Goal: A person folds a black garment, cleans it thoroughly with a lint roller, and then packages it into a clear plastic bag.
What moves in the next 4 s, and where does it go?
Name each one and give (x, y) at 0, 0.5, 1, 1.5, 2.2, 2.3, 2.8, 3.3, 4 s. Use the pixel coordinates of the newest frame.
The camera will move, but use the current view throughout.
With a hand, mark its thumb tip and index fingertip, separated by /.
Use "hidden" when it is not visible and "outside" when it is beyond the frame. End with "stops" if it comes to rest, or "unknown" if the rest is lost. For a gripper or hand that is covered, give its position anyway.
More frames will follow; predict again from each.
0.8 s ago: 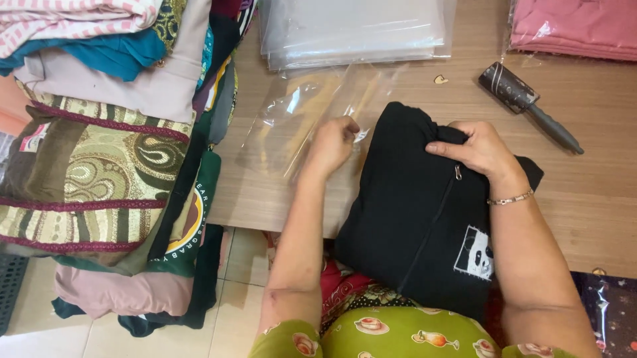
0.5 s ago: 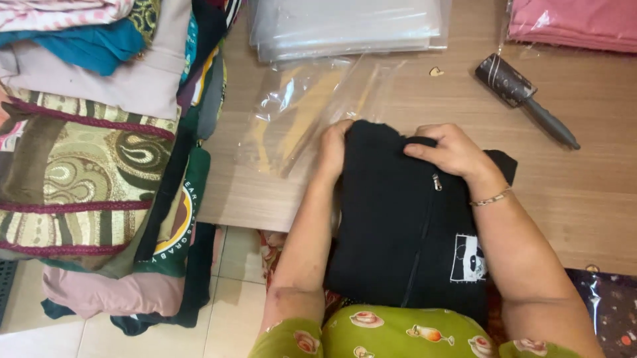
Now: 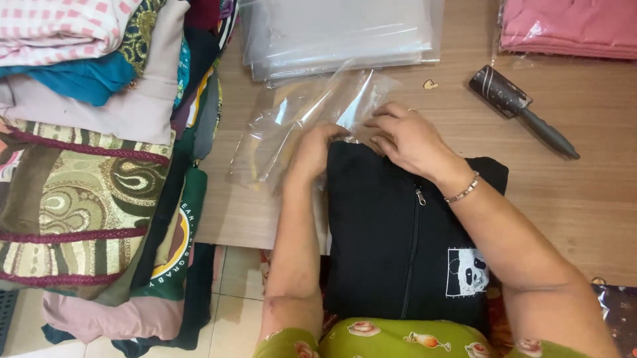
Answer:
clear plastic bag: (309, 119) (330, 122) (357, 120) (399, 118) (399, 120) (397, 124) (400, 121) (398, 126) (400, 130)
left hand: (345, 142)/(351, 133) (371, 139)/(382, 138) (380, 160)/(391, 154) (352, 154)/(336, 147) (359, 175)/(312, 160) (355, 176)/(309, 162) (361, 175)/(333, 166) (365, 186)/(356, 166) (336, 158)/(337, 157)
right hand: (374, 140)/(370, 126) (387, 127)/(389, 113) (440, 113)/(438, 103) (483, 134)/(486, 129) (479, 143)/(476, 141) (479, 143)/(476, 140) (477, 153)/(476, 141) (479, 159)/(472, 145) (484, 172)/(473, 154)

